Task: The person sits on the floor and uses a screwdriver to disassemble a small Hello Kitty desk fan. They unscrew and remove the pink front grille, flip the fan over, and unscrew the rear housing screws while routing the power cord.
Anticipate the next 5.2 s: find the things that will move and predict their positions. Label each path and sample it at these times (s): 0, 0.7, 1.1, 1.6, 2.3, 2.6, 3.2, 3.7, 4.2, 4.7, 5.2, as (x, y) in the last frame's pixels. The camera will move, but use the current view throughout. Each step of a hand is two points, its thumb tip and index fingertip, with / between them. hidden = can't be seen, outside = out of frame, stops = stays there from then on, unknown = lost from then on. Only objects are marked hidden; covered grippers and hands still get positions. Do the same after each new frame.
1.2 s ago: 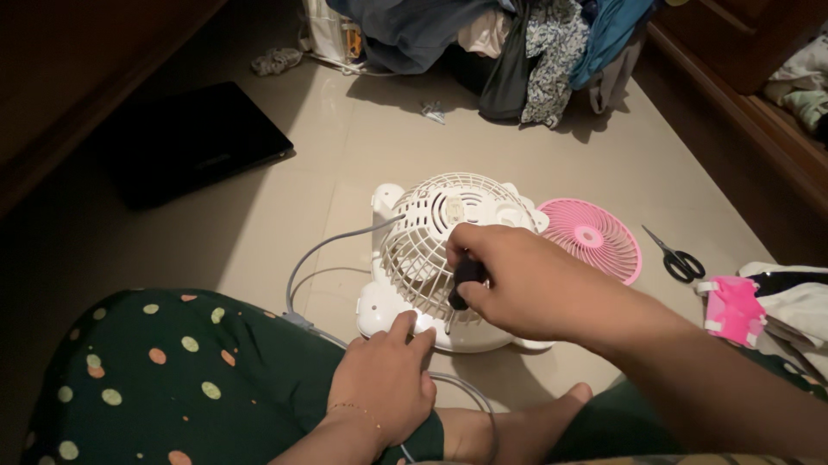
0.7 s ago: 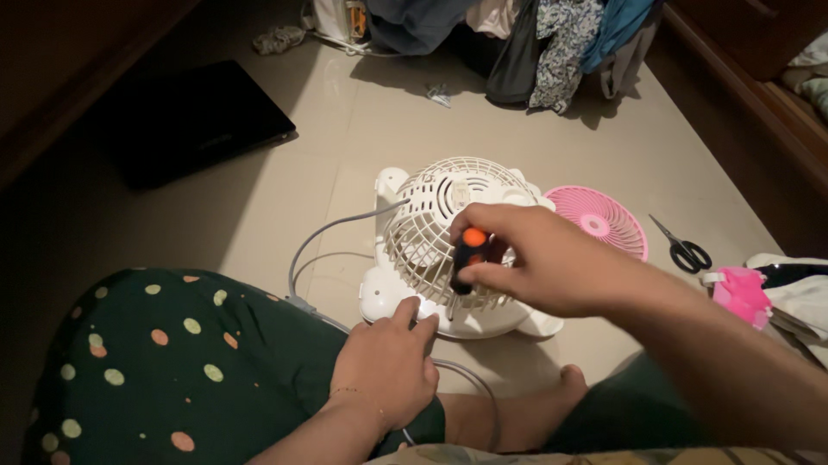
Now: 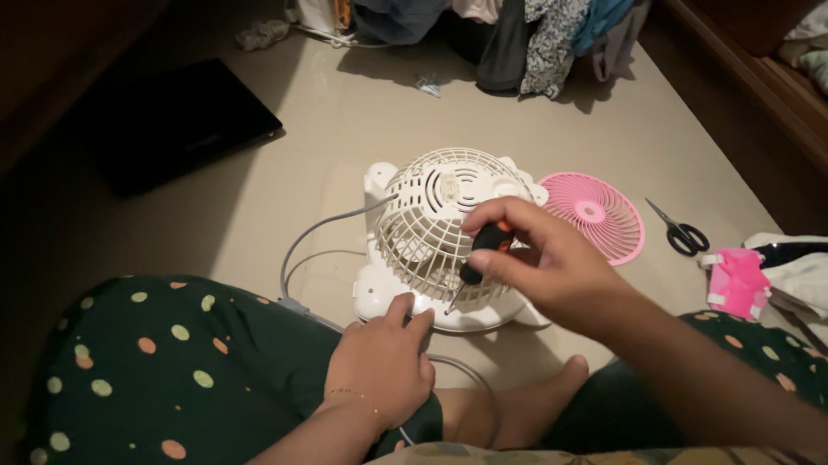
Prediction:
right hand: (480, 265)/(469, 234) (490, 269)/(475, 216) (493, 261)/(475, 213) (480, 273)/(472, 232) (487, 285)/(462, 234) (487, 282)/(468, 247) (486, 282)/(476, 244) (487, 277)/(481, 243) (496, 260)/(473, 218) (490, 273)/(484, 214) (490, 265)/(483, 225)

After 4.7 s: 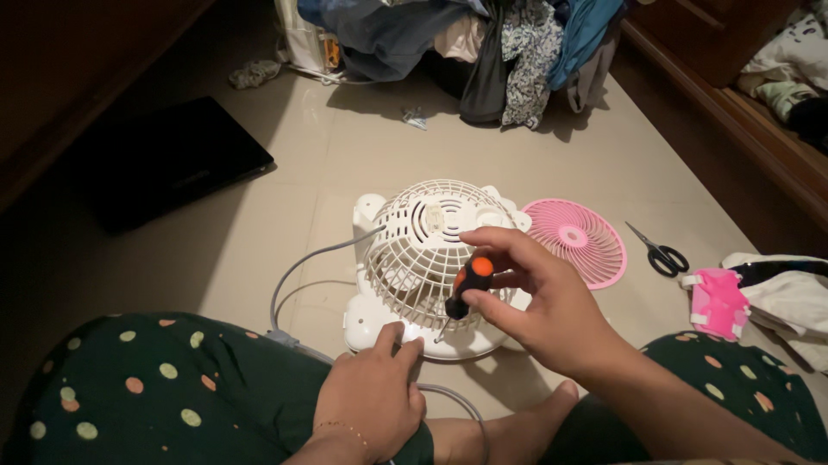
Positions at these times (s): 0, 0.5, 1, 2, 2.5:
black and orange screwdriver: (464, 292) (468, 293) (467, 298) (632, 252) (491, 290)
left hand: (414, 391)/(418, 341) (413, 393)/(415, 342) (414, 393)/(414, 344) (424, 345)/(423, 343) (415, 351)/(418, 347)
right hand: (473, 302)/(466, 245) (473, 294)/(465, 255) (471, 297)/(464, 264) (646, 235)/(666, 204) (497, 289)/(512, 256)

